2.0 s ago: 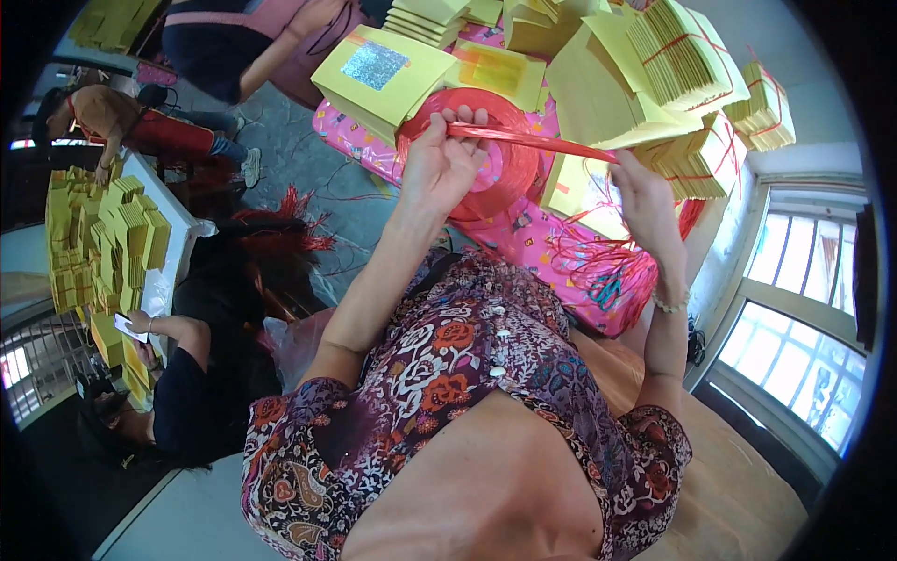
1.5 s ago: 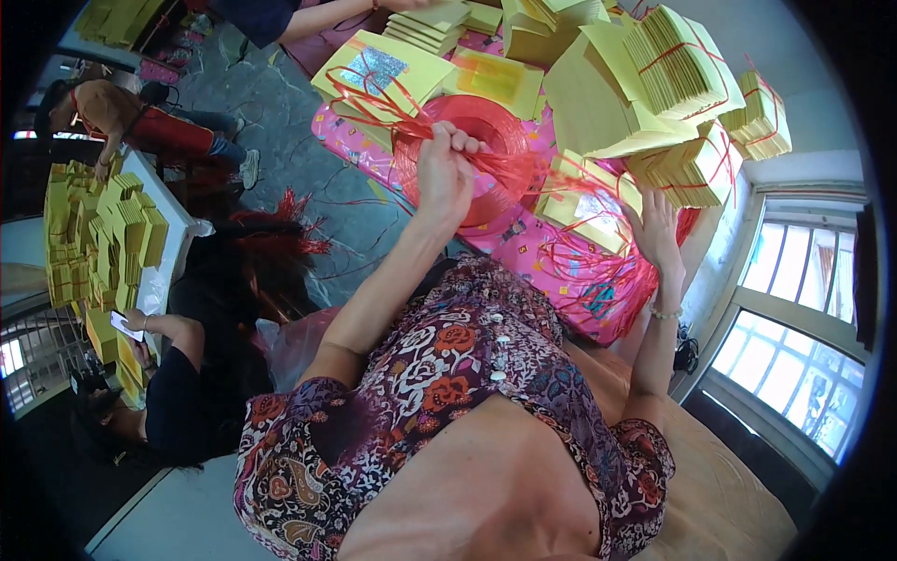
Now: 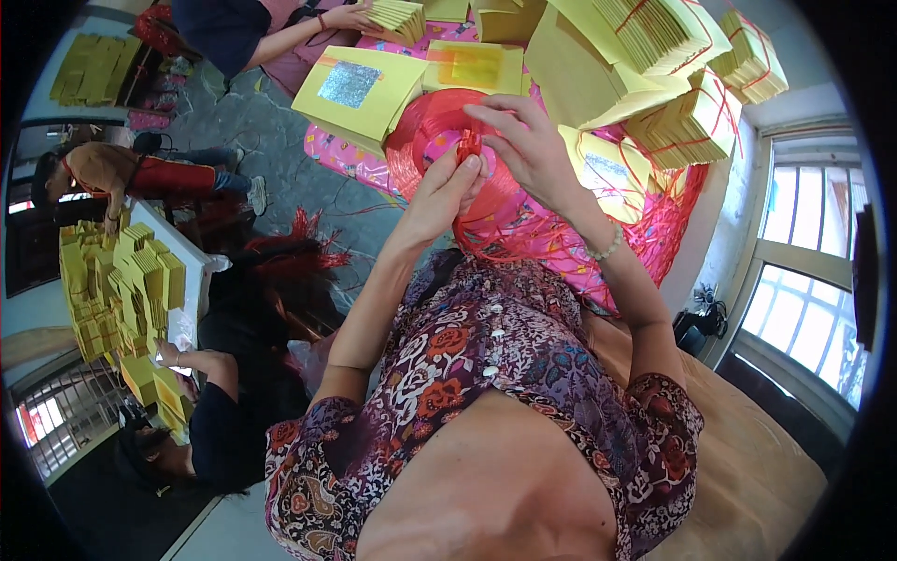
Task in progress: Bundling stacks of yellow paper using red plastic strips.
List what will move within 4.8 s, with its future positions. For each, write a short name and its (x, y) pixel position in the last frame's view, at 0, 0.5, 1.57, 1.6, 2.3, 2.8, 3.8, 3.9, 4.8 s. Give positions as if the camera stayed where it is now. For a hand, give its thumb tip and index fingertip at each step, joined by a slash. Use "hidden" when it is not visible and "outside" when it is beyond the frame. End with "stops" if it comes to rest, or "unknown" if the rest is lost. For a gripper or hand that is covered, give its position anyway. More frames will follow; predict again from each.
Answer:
bunch of red plastic strips: (469, 210) (477, 209) (463, 176) (465, 176) (472, 183) (528, 192) (515, 190) (510, 189) (525, 139)
left hand: (476, 157)/(485, 172) (478, 155)/(467, 143) (290, 185)/(291, 200) (291, 198)/(292, 213) (439, 169)/(430, 145) (472, 195)/(479, 175) (354, 227)/(350, 226) (366, 227)/(358, 227) (467, 158)/(465, 155)
right hand: (492, 139)/(481, 114) (492, 138)/(477, 124) (561, 174)/(569, 186) (569, 170)/(578, 182) (489, 176)/(497, 172) (562, 201)/(574, 216) (614, 176)/(627, 190) (606, 176)/(618, 190) (589, 140)/(603, 156)

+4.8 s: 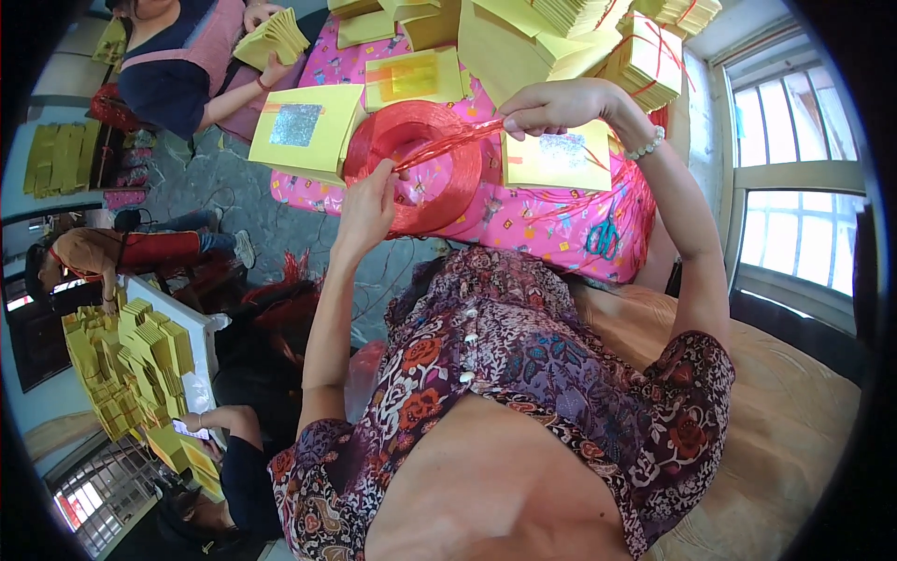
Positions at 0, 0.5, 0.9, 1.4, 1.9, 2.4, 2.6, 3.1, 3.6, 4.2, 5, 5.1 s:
bunch of red plastic strips: (446, 146) (441, 155) (428, 101) (432, 95) (441, 117) (468, 137) (498, 141) (476, 205) (466, 222) (425, 197) (415, 214) (416, 217)
left hand: (397, 180)/(396, 177) (461, 155)/(449, 115) (422, 115)/(421, 92) (447, 105)/(467, 99) (443, 124)/(469, 143) (477, 157)/(475, 171) (442, 207)/(437, 224) (394, 219)/(389, 224) (426, 203)/(420, 206) (384, 178)/(401, 175) (332, 214)/(336, 219) (345, 206)/(351, 210)
right hand: (508, 128)/(530, 139) (447, 148)/(466, 146) (444, 74)/(457, 69) (422, 54)/(425, 48) (435, 87)/(420, 119) (500, 2)/(485, 30) outside/(656, 3) (637, 150)/(648, 167) (427, 206)/(433, 191) (447, 208)/(458, 201) (533, 159)/(542, 129) (458, 190)/(458, 146)

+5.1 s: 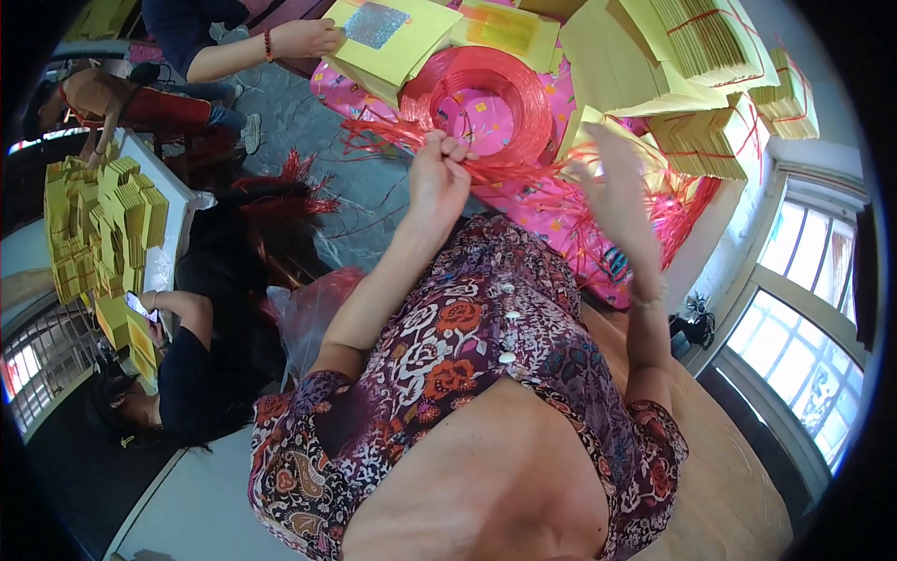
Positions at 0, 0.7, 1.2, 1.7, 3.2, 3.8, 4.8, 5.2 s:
bunch of red plastic strips: (507, 174) (542, 211) (539, 257) (509, 257) (488, 138) (491, 189) (507, 163) (503, 158)
left hand: (434, 129)/(441, 136) (441, 133)/(448, 136) (438, 123)/(445, 127) (520, 118)/(527, 133) (380, 26)/(395, 42) (318, 192)/(326, 192) (367, 157)/(367, 169) (431, 136)/(423, 114)
right hand: (571, 170)/(590, 130) (625, 274)/(635, 272) (648, 305)/(641, 306) (565, 107)/(562, 78) (515, 167)/(506, 194) (622, 182)/(629, 198) (616, 174)/(625, 190) (529, 160)/(537, 170)

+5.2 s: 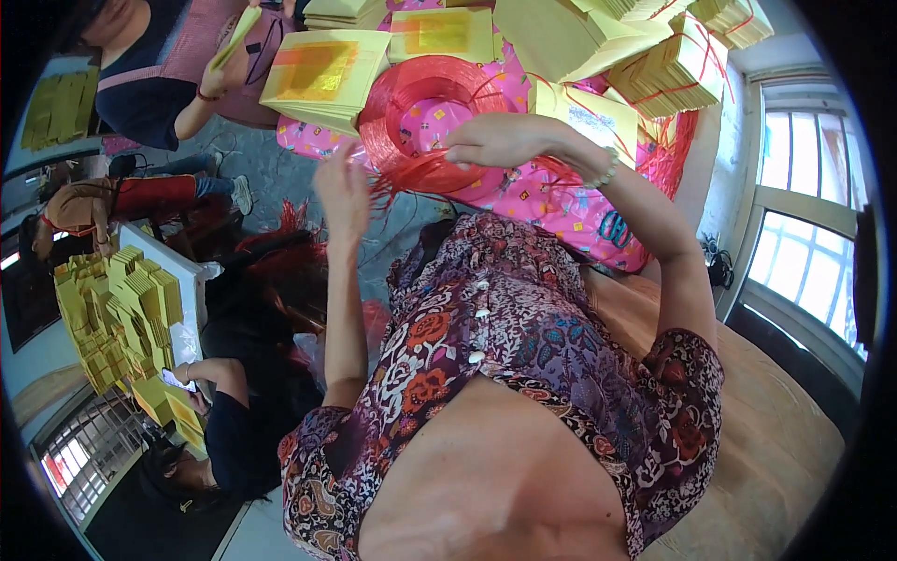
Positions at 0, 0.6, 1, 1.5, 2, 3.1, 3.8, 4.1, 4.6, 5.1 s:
bunch of red plastic strips: (428, 165) (452, 147) (448, 152) (490, 108) (509, 85) (515, 100) (503, 96) (493, 102) (506, 105) (533, 128)
left hand: (364, 164)/(353, 145) (362, 182)/(357, 181) (459, 166)/(427, 102) (476, 124)/(472, 104) (517, 87)/(541, 85) (511, 125)/(515, 153) (496, 125)/(507, 153) (489, 119)/(504, 152) (502, 129)/(513, 150) (481, 176)/(477, 188)
right hand: (450, 159)/(469, 165) (527, 132)/(542, 148) (474, 144)/(489, 146) (521, 96)/(533, 112) (501, 21)/(500, 37) (538, 53)/(528, 54) (534, 73)/(532, 71) (532, 65)/(520, 53) (489, 84)/(485, 119) (607, 41)/(597, 77)

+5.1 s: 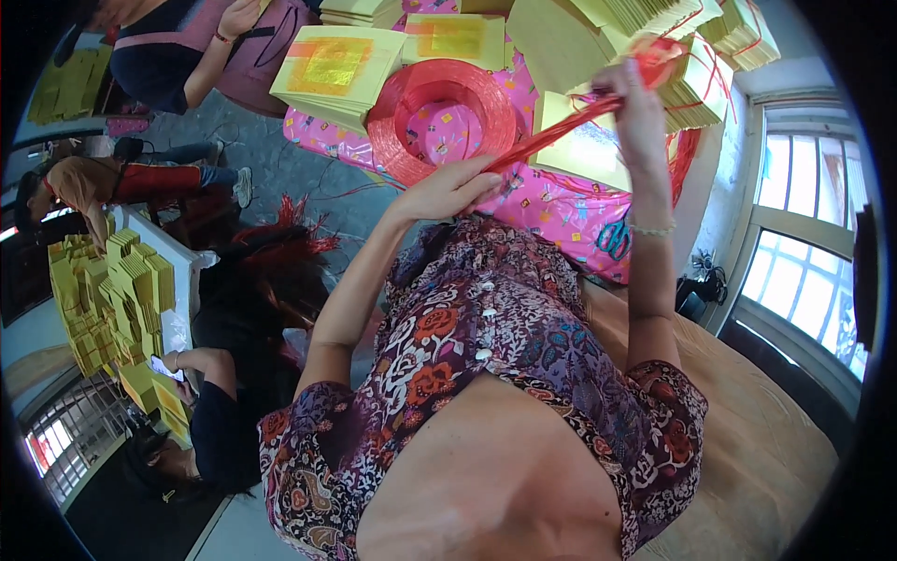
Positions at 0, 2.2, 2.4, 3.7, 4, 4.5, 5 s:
bunch of red plastic strips: (549, 136) (472, 207) (494, 244) (410, 249) (423, 244) (440, 190) (431, 194)
left hand: (496, 178)/(491, 190) (323, 183)/(322, 181) (323, 180)/(318, 188) (333, 164)/(350, 178) (342, 152)/(358, 165) (335, 152)/(344, 155) (289, 138)/(303, 138)
right hand: (626, 60)/(613, 93) (715, 297)/(702, 304) (674, 232)/(678, 240) (390, 227)/(386, 181) (388, 208)/(390, 201) (507, 209)/(518, 206) (549, 236)/(559, 238)

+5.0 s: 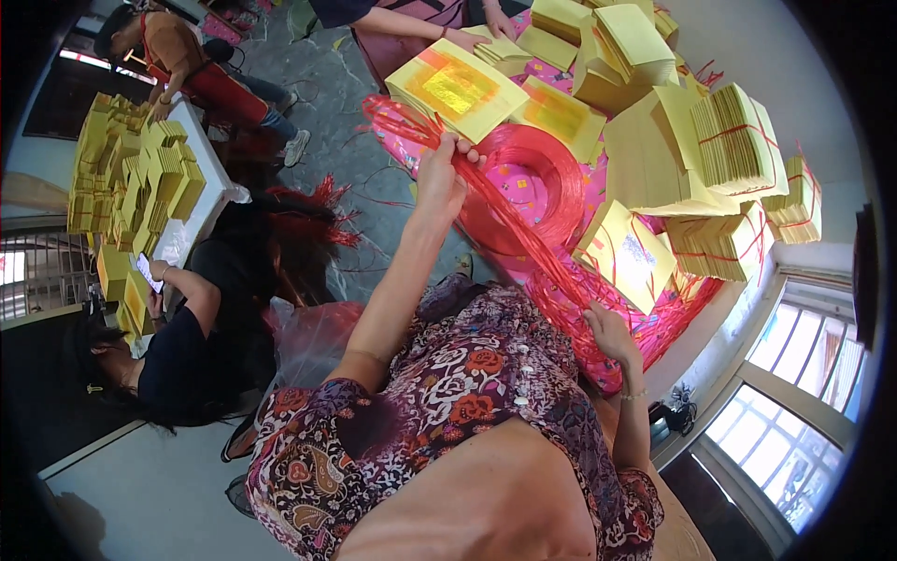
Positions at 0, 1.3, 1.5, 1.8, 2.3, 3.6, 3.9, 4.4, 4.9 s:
bunch of red plastic strips: (526, 238) (609, 282) (612, 288) (610, 285) (609, 272) (505, 237) (531, 231) (546, 229) (539, 224)
left hand: (444, 131)/(458, 138) (626, 190)/(631, 187) (640, 204)/(646, 208) (634, 189)/(643, 217) (618, 177)/(614, 203) (367, 203)/(373, 207) (446, 182)/(432, 170) (492, 193)/(488, 198) (454, 189)/(451, 184)
right hand: (588, 312)/(593, 317) (668, 173)/(654, 167) (665, 164)/(655, 157) (653, 156)/(647, 148) (642, 158)/(632, 134) (594, 255)/(594, 262) (551, 237)/(555, 239) (587, 241)/(593, 254) (603, 238)/(606, 250)

